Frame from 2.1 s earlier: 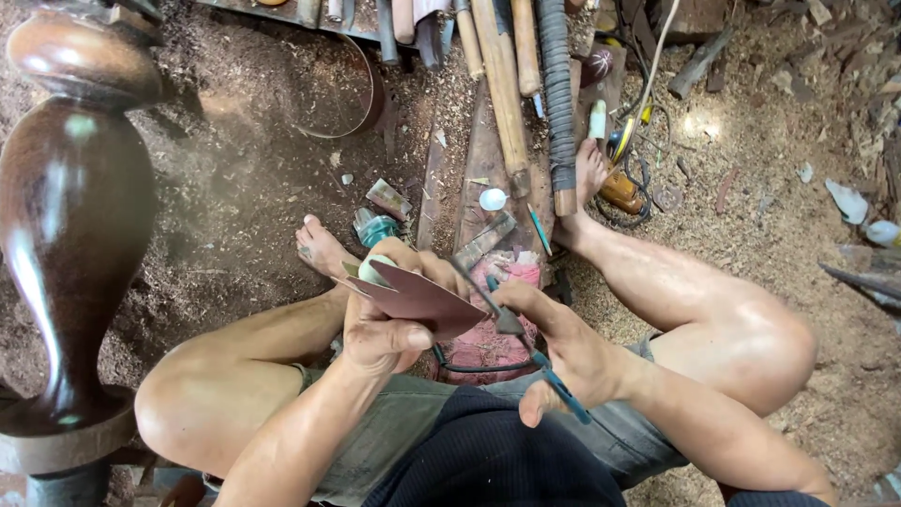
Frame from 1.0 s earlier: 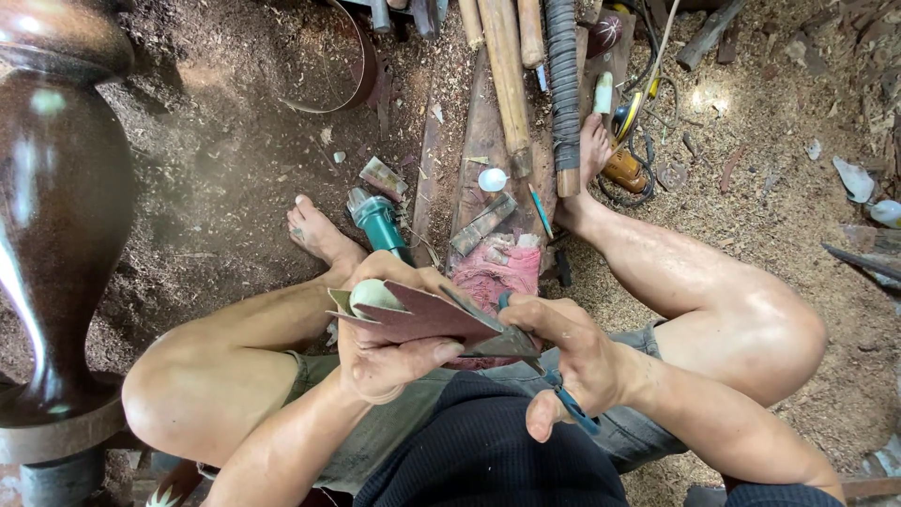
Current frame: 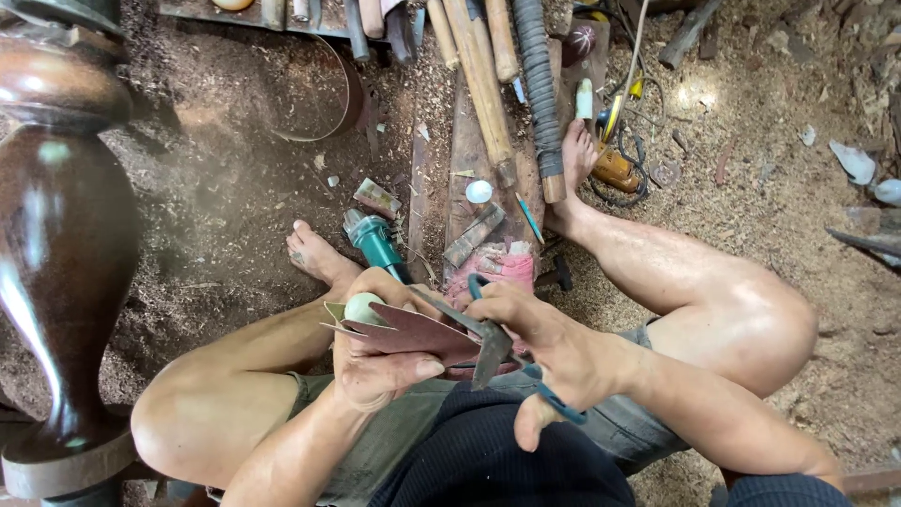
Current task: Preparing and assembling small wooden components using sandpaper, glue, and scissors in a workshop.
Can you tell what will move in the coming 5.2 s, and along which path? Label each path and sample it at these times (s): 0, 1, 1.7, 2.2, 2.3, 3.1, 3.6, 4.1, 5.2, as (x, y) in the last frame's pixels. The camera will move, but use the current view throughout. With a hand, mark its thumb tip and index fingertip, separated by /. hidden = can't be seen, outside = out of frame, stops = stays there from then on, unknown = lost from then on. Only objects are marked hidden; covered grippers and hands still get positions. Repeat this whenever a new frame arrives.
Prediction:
teal-handled scissors: (498, 342) (514, 341) (463, 321) (487, 321) stops
white rounded cylinder with notched sandpaper wrap: (398, 330) (399, 351) (386, 364) (437, 337) (443, 337) (567, 169) (539, 179) (484, 183) (477, 190)
small white glue bottle: (479, 192) (479, 192) (479, 192) (479, 192) (479, 192) (455, 209) (439, 221) (398, 265) (402, 273)
left hand: (431, 367)/(405, 309) (437, 388)/(410, 332) (314, 378)/(410, 337) (404, 354)/(412, 256) (437, 354)/(440, 264) (450, 207)/(458, 178) (453, 229)/(444, 201) (422, 271)/(386, 240) (423, 278)/(392, 249)
right hand: (535, 449)/(472, 306) (528, 434)/(497, 319) (464, 351)/(441, 308) (475, 335)/(468, 295) (476, 339)/(465, 292) (622, 174)/(597, 142) (578, 191)/(563, 165) (513, 217)/(514, 182) (510, 223)/(508, 187)

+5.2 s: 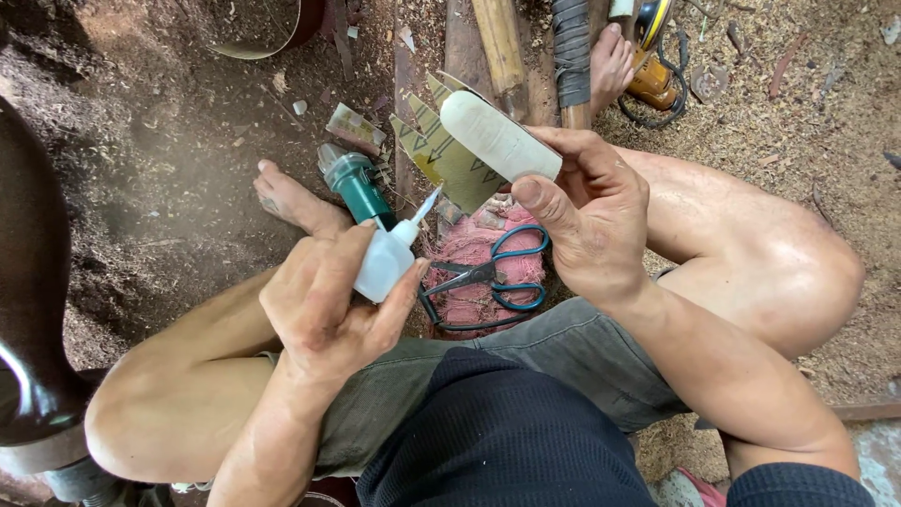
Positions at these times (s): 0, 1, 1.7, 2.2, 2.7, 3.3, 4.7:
white rounded cylinder with notched sandpaper wrap: (481, 141) (484, 133) (478, 120) (464, 143) (459, 152) (443, 137) (495, 172)
small white glue bottle: (386, 262) (404, 270) (482, 247) (485, 256) stops
left hand: (415, 256)/(372, 225) (436, 270)/(390, 237) (495, 270)/(480, 225) (477, 269)/(497, 230) (450, 155)/(438, 108) (431, 123)/(428, 106) (486, 170)/(493, 150)
right hand: (526, 190)/(525, 134) (527, 181)/(529, 125) (514, 133)/(508, 97) (475, 133)/(474, 114) (468, 136)/(463, 120) (500, 183)/(489, 166) (505, 160)/(512, 150)

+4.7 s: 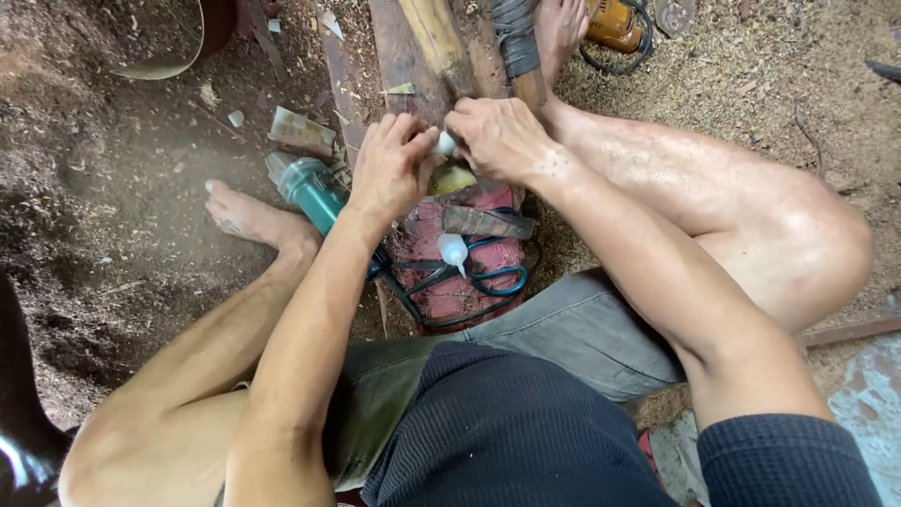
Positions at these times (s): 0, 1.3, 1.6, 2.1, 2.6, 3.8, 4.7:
white rounded cylinder with notched sandpaper wrap: (446, 158) (444, 159) (444, 153) (441, 161) (443, 168) (439, 175) (367, 275)
left hand: (435, 158)/(438, 135) (422, 150)/(429, 128) (424, 153)/(431, 133) (428, 159)/(429, 155) (430, 170)/(431, 160) (435, 185)/(434, 173) (360, 343)/(389, 227)
right hand: (455, 144)/(461, 131) (459, 143)/(449, 133) (460, 132)/(451, 125) (463, 143)/(456, 144) (458, 148)/(453, 144) (456, 172)/(451, 167) (434, 315)/(399, 255)

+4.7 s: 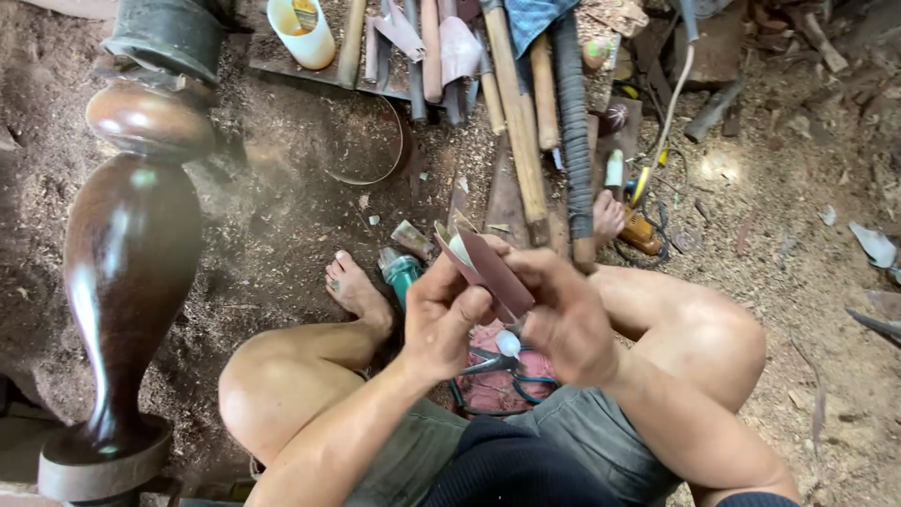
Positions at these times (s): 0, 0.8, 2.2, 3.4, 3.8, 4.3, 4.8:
teal-handled scissors: (507, 363) (507, 363) hidden hidden hidden hidden (518, 344)
white rounded cylinder with notched sandpaper wrap: (484, 269) (517, 318) (507, 354) (501, 367) (501, 380) (483, 367) (447, 348)
left hand: (480, 296)/(498, 251) (519, 353)/(510, 253) (511, 377)/(500, 325) (501, 395)/(511, 335) (502, 405)/(516, 354) (487, 382)/(487, 333) (450, 376)/(450, 310)
right hand: (522, 298)/(501, 268) (535, 351)/(554, 295) (533, 388)/(540, 328) (500, 359)/(514, 331) (498, 369)/(514, 341) (507, 376)/(497, 318) (565, 387)/(553, 356)

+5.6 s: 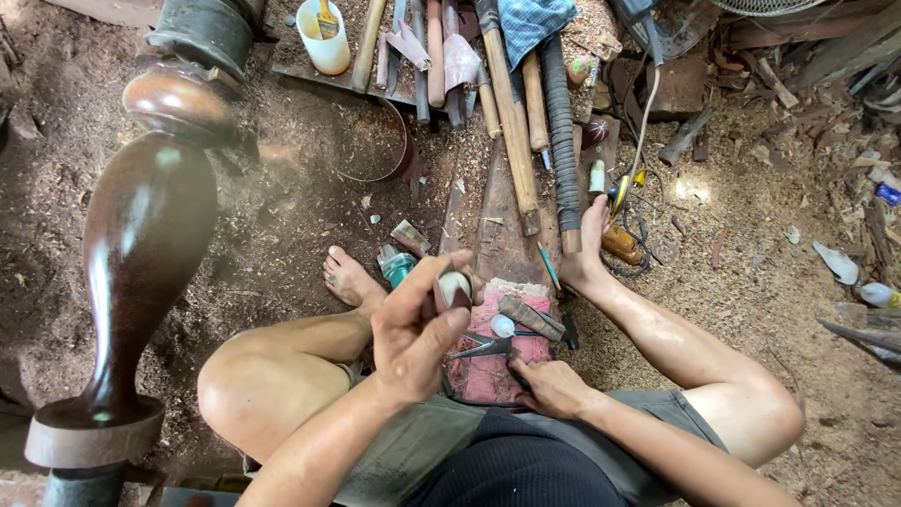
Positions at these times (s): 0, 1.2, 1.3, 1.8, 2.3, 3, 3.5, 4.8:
teal-handled scissors: (507, 348) (505, 381) (505, 386) (491, 411) (476, 385) (449, 359) (509, 166) (488, 198)
white rounded cylinder with notched sandpaper wrap: (452, 293) (426, 338) (423, 348) (362, 449) (359, 378) (374, 294) (438, 308) (435, 317)
left hand: (462, 313)/(461, 258) (423, 363)/(435, 305) (420, 372)/(432, 312) (340, 497)/(400, 386) (352, 401)/(361, 294) (390, 316)/(375, 259) (447, 330)/(444, 288) (452, 325)/(443, 292)
right hand: (520, 399)/(517, 361) (526, 373)/(520, 346) (527, 378)/(517, 351) (504, 369)/(489, 338) (494, 376)/(469, 345) (507, 403)/(480, 316) (473, 369)/(484, 257) (484, 398)/(478, 270)

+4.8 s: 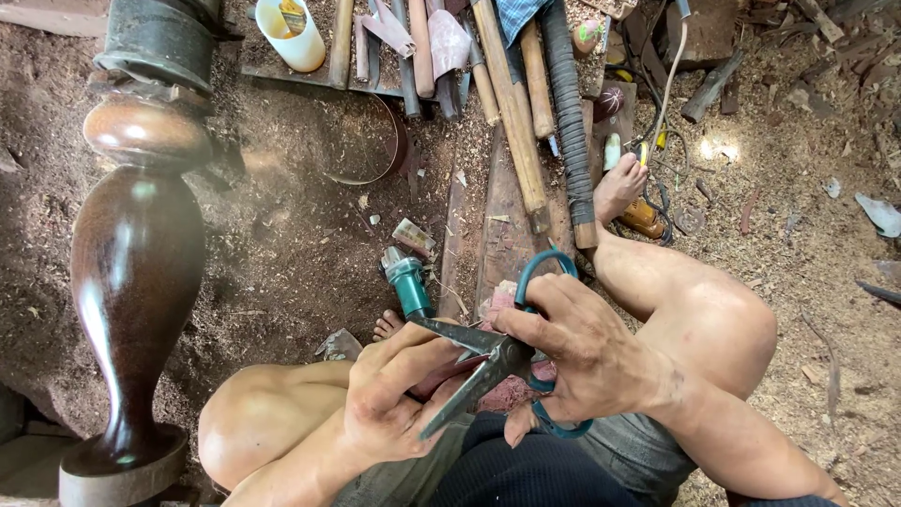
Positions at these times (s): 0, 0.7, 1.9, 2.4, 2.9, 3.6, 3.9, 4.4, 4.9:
teal-handled scissors: (508, 352) (623, 364) (413, 374) (438, 385) (524, 273) (492, 264) stops
white rounded cylinder with notched sandpaper wrap: (450, 369) (425, 391) (395, 417) (436, 385) (434, 365) (431, 336) (448, 331) (412, 361) (409, 346)
small white glue bottle: (515, 335) (515, 335) (515, 335) (515, 335) (515, 335) (515, 335) (516, 322) (532, 334) (553, 359)
left hand: (469, 374)/(457, 345) (422, 416)/(441, 366) (394, 435)/(425, 407) (434, 391)/(460, 378) (391, 373)/(476, 319) (440, 371)/(441, 308) (457, 362)/(456, 311) (409, 363)/(396, 336) (389, 342)/(396, 319)
right hand: (508, 445)/(494, 315) (574, 413)/(544, 297) (507, 388)/(499, 309) (454, 433)/(444, 340) (529, 278)/(561, 258) (538, 329)/(510, 307) (531, 335)/(502, 314) (531, 361)/(523, 309) (547, 394)/(553, 330)

